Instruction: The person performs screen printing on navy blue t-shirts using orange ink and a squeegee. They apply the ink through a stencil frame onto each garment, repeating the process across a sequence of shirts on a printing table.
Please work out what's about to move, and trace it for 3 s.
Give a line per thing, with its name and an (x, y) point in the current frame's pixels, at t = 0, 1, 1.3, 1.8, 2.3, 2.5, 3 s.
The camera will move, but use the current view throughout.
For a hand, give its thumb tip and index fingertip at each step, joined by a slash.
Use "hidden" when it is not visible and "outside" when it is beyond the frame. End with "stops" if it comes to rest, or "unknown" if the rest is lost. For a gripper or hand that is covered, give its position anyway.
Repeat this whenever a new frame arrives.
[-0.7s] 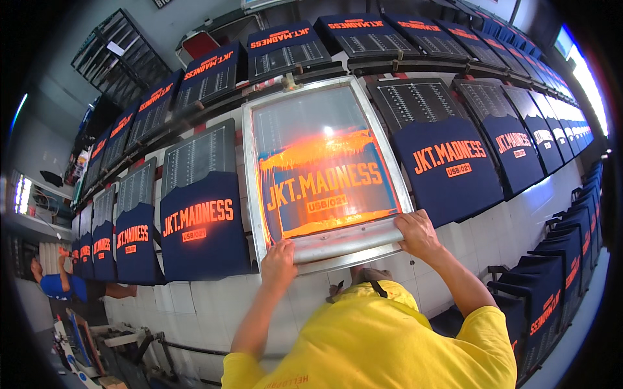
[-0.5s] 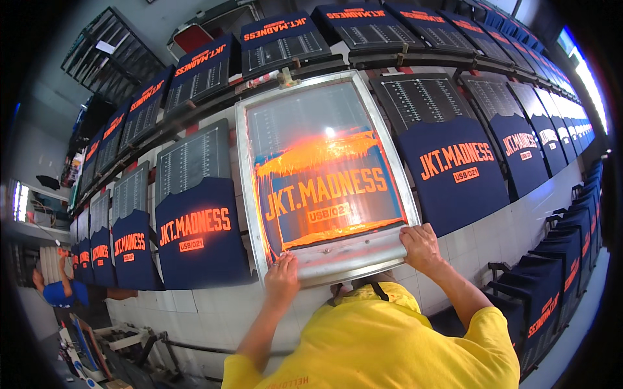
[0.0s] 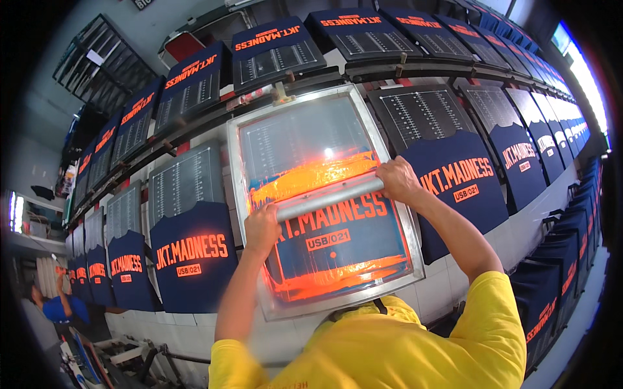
metal-handled squeegee: (328, 196) (337, 283) (323, 238) (312, 195) (312, 177) (319, 193) (336, 285)
left hand: (271, 222)/(275, 210) (280, 297)/(283, 287) (266, 259)/(270, 247) (251, 211)/(256, 204) (242, 202)/(244, 196) (245, 216)/(247, 207) (279, 302)/(282, 291)
right hand: (384, 190)/(384, 181) (397, 271)/(392, 263) (385, 231)/(382, 224) (372, 178)/(373, 172) (387, 163)/(387, 159) (394, 179)/(395, 174) (395, 275)/(394, 268)

